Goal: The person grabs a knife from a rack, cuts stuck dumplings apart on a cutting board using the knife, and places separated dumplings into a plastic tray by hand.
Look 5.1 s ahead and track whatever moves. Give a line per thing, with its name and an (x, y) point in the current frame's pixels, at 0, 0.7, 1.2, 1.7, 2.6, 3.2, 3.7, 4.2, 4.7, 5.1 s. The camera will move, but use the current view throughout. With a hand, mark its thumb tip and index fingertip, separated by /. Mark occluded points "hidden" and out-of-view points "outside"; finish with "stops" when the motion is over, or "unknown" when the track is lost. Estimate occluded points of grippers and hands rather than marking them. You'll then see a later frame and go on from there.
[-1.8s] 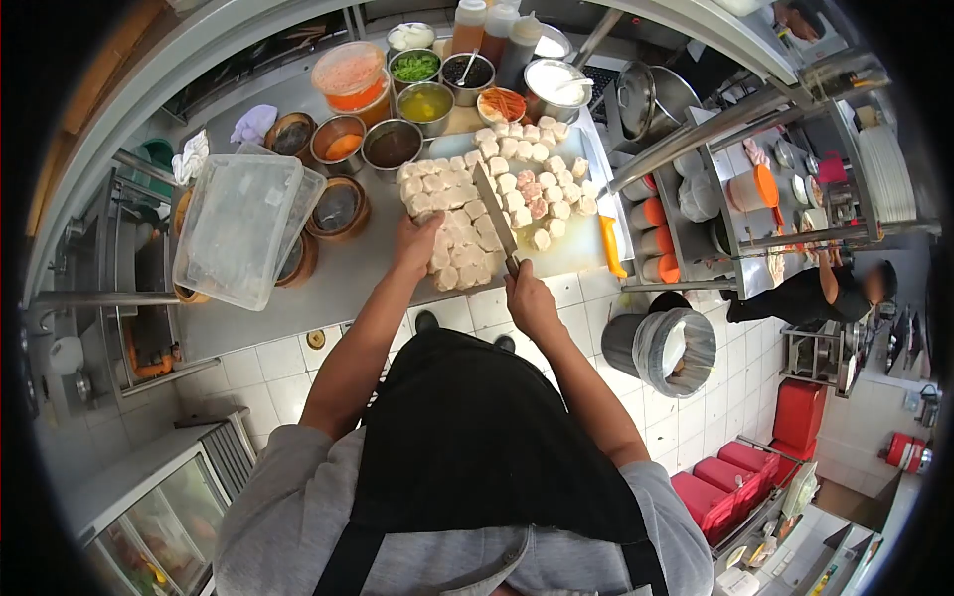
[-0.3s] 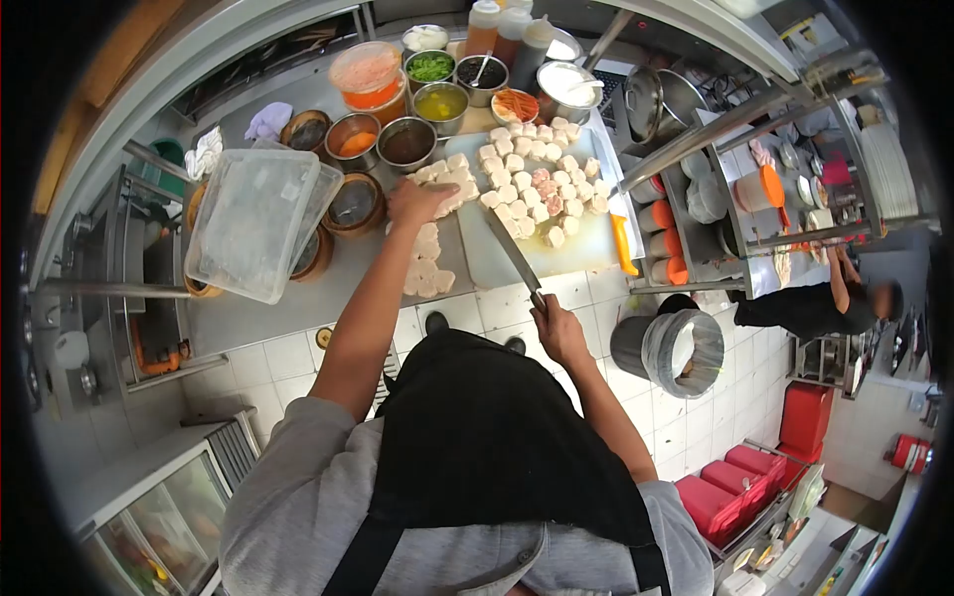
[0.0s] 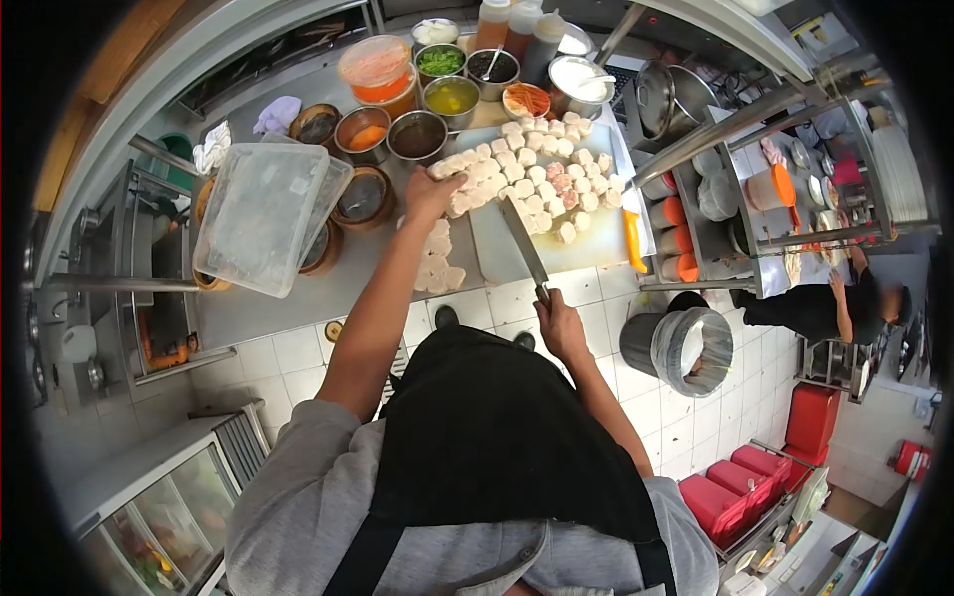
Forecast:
cleaver with wooden handle: (525, 244) (622, 191) (512, 204) (550, 209) (518, 205) (474, 220) hidden hidden hidden hidden
block of stuck dumplings: (471, 179) (478, 232) (451, 225) (435, 204) (412, 242) stops
bamboo steamer basket: hidden hidden hidden hidden hidden hidden hidden (387, 292) (349, 374) (264, 429)
left hand: (464, 173)/(438, 174) (465, 223)/(448, 223) (442, 210)/(428, 213) (420, 186)/(409, 190) (360, 427)/(340, 435) (346, 498)/(346, 502) (271, 426)/(265, 426) (301, 422)/(298, 415) (308, 416)/(308, 412) (277, 424)/(280, 426)
right hand: (536, 300)/(547, 296) (552, 269)/(562, 264) (520, 270)/(531, 265) (551, 273)/(558, 266) (547, 261)/(551, 236) (404, 389)/(399, 371) (366, 383)/(368, 368) (393, 319)/(393, 306) (353, 374)/(351, 367) (265, 435)/(267, 417)

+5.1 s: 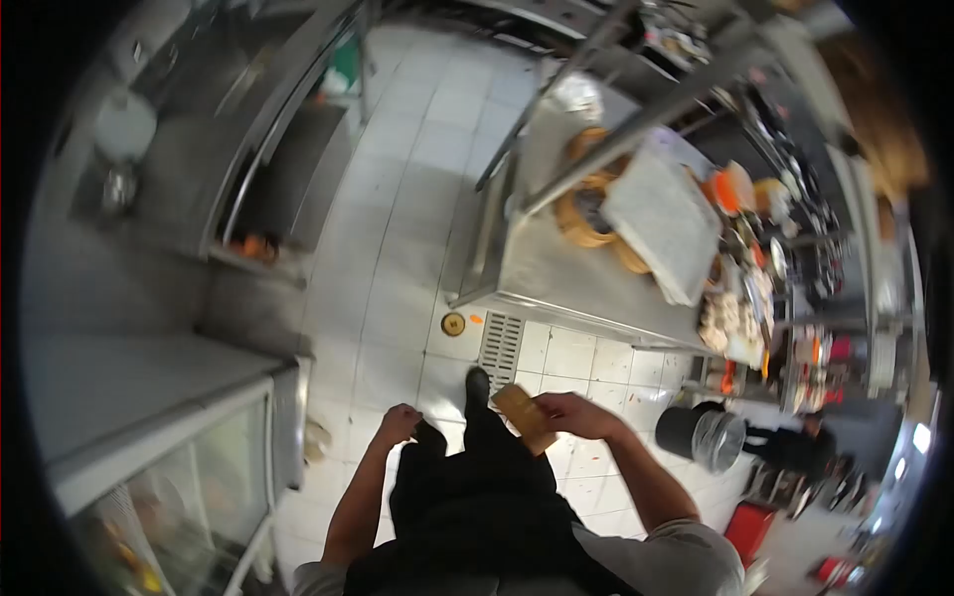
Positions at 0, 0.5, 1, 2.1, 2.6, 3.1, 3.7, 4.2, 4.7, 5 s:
bamboo steamer basket: (525, 417) (924, 263) hidden hidden hidden hidden hidden hidden hidden hidden
single dumpling: hidden hidden hidden hidden hidden (593, 140) hidden hidden hidden (519, 65)
left hand: (418, 408)/(413, 411) (357, 255)/(350, 258) (309, 262)/(303, 268) (426, 61)/(420, 61) (521, 66)/(524, 67) (559, 118)/(570, 125) (556, 156)/(560, 161) (556, 121)/(562, 124) (566, 94)/(569, 98) (518, 72)/(522, 79)
right hand: (539, 425)/(528, 403) (910, 350)/(929, 315) unknown

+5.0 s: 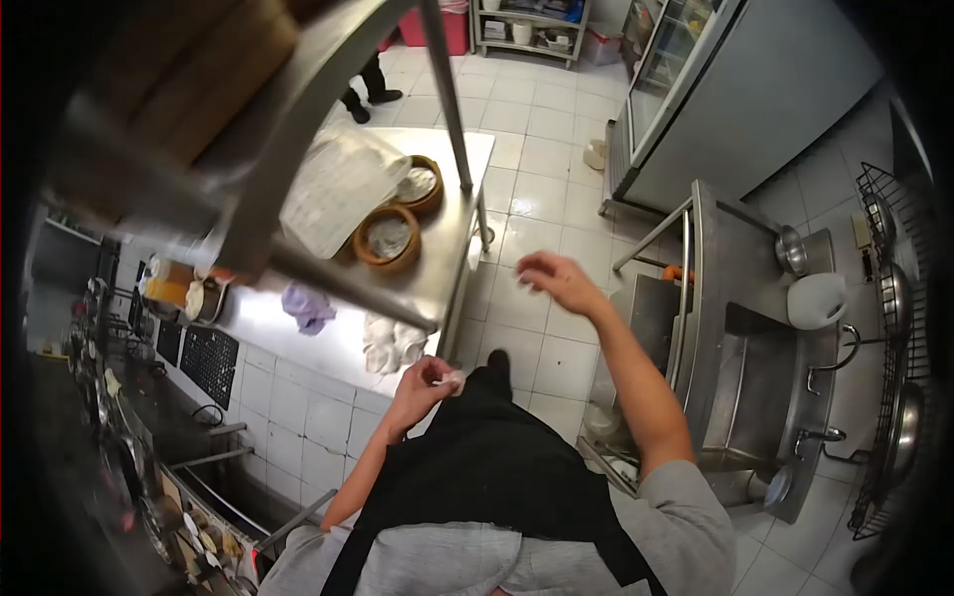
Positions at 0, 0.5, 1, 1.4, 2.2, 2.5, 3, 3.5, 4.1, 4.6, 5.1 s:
cleaver with wooden handle: hidden hidden hidden (227, 181) (227, 181) (227, 181) (227, 181) (226, 182) (230, 171) (233, 162) (185, 130)
block of stuck dumplings: hidden hidden (278, 149) (278, 149) (278, 149) (274, 150) (273, 162) (262, 156) (267, 130) (251, 153) (256, 159)
single dumpling: (453, 381) (559, 171) (439, 124) (356, 158) (314, 197) stops
left hand: (455, 376)/(448, 370) (563, 173)/(550, 174) (447, 106)/(440, 110) (363, 131)/(360, 130) (347, 114)/(332, 126) (290, 135)/(271, 163) (287, 150)/(257, 175) (266, 143)/(260, 171) (269, 117)/(265, 145) (256, 144)/(247, 165) (258, 147)/(263, 167)
right hand: (526, 277)/(524, 267) (648, 292)/(644, 293) (553, 89)/(549, 92) (550, 111)/(548, 117) (344, 101)/(345, 108) (298, 112)/(293, 118) (254, 150)/(240, 153) (229, 164)/(217, 173) (243, 144)/(239, 153) (238, 142)/(233, 149) (230, 118)/(232, 119)

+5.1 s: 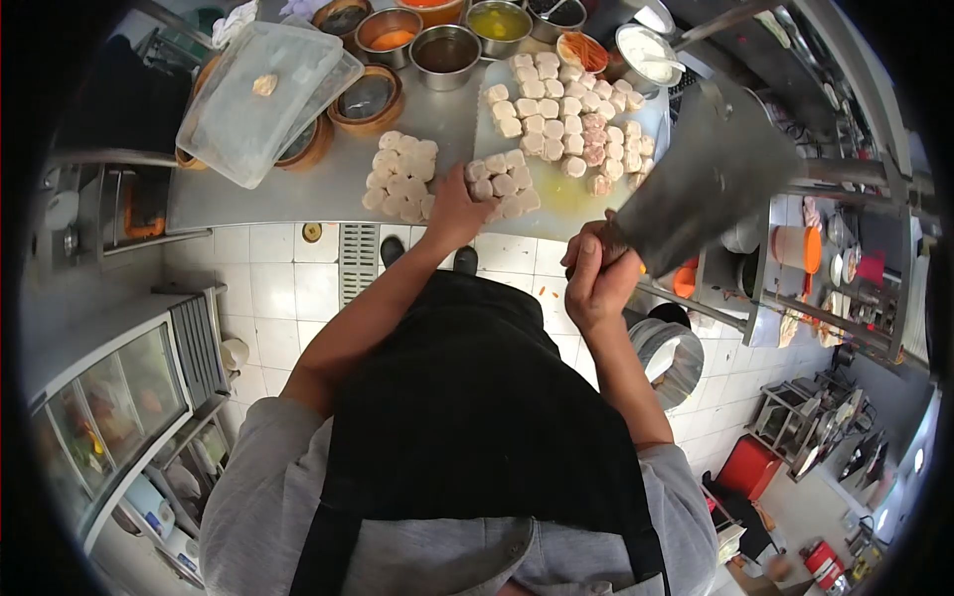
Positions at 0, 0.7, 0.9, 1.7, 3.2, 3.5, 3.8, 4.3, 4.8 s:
cleaver with wooden handle: (701, 176) (521, 166) (530, 144) (549, 137) (529, 100) (515, 153) (550, 127) (538, 142) (519, 156)
block of stuck dumplings: (502, 183) (502, 187) (508, 182) (513, 180) (523, 187) (516, 190) (521, 186) (520, 186) (497, 191)
left hand: (500, 202)/(473, 166) (502, 203)/(468, 158) (507, 209)/(472, 160) (517, 219)/(474, 160) (520, 217)/(481, 169) (520, 218)/(480, 169) (521, 219)/(481, 170) (517, 218)/(481, 168) (495, 222)/(482, 160)
right hand: (570, 235)/(572, 240) (534, 224)/(549, 221) (537, 213)/(553, 209) (572, 208)/(577, 199) (559, 188)/(570, 180) (545, 205)/(556, 197) (568, 204)/(577, 199) (562, 212)/(572, 203) (558, 200)/(569, 192)

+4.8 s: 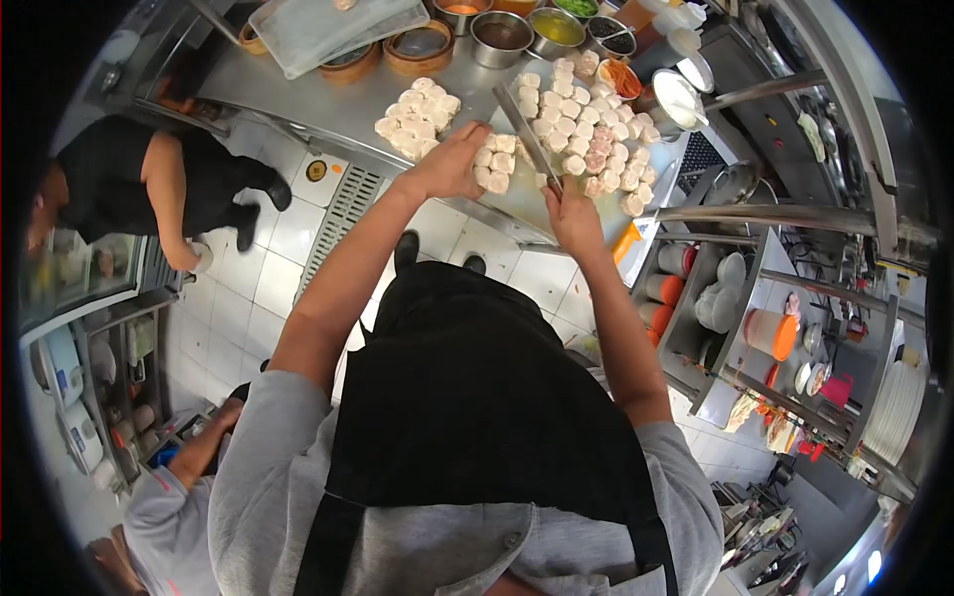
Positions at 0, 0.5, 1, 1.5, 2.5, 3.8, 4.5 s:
cleaver with wooden handle: (526, 137) (520, 103) (493, 119) (518, 137) (519, 154) (524, 118) (493, 124)
left hand: (482, 186)/(492, 128) (500, 205)/(483, 137) (504, 204)/(482, 139) (506, 202)/(481, 139) (501, 207)/(495, 137) (486, 185)/(475, 160) (472, 184)/(463, 166)
right hand: (547, 186)/(560, 184) (527, 180)/(540, 169) (509, 170)/(526, 168) (519, 189)/(533, 184) (532, 214)/(545, 212) (518, 198)/(533, 190) (498, 201)/(515, 191)

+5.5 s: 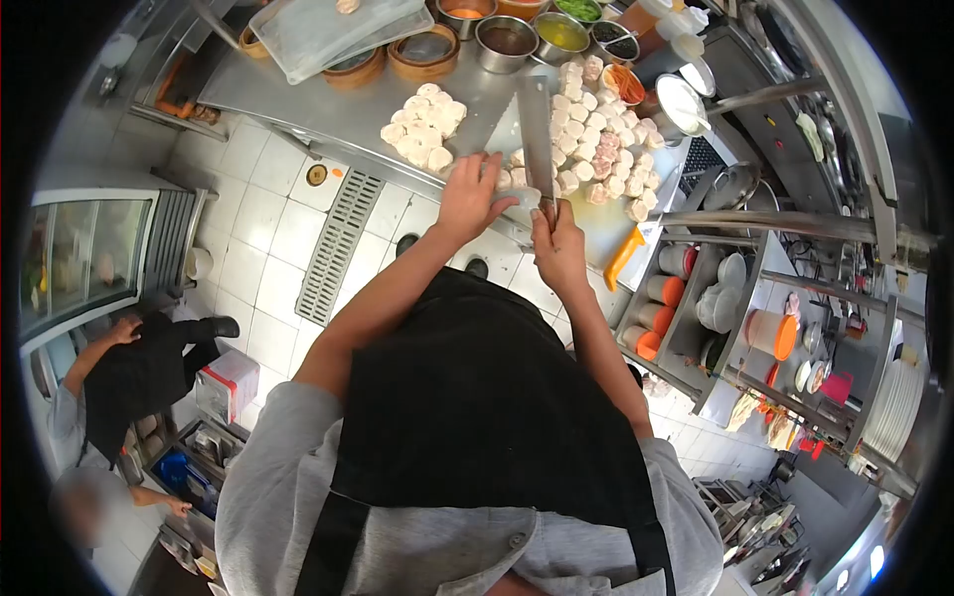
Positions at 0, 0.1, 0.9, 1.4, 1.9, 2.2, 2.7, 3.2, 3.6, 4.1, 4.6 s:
cleaver with wooden handle: (537, 139) (554, 145) (581, 179) (593, 182) (534, 150) (530, 115) (546, 127) (609, 159) (603, 171) (565, 165) (535, 165)
single dumpling: hidden hidden outside (311, 18) stops
pale dumpling piece: hidden hidden hidden (545, 142) (513, 164) (511, 166) (498, 128) (485, 90) outside outside outside
small cluster of dumplings: hidden hidden hidden hidden hidden hidden hidden (547, 187) (547, 187) (532, 191) (523, 191)
left hand: (511, 193)/(499, 157) (520, 193)/(508, 158) outside (531, 171)/(558, 140) (508, 193)/(501, 148) (508, 199)/(496, 152) (504, 184)/(513, 139) (492, 96)/(489, 74) (412, 1)/outside (523, 201)/(531, 175) (519, 207)/(519, 181)
right hand: (536, 210)/(544, 209) (549, 215)/(556, 216) (573, 242)/(573, 246) (576, 245)/(578, 250) (532, 220)/(545, 211) (526, 191)/(543, 177) (545, 194)/(556, 190) (590, 222)/(588, 225) (585, 237)/(588, 243) (553, 234)/(564, 226) (538, 226)/(551, 216)

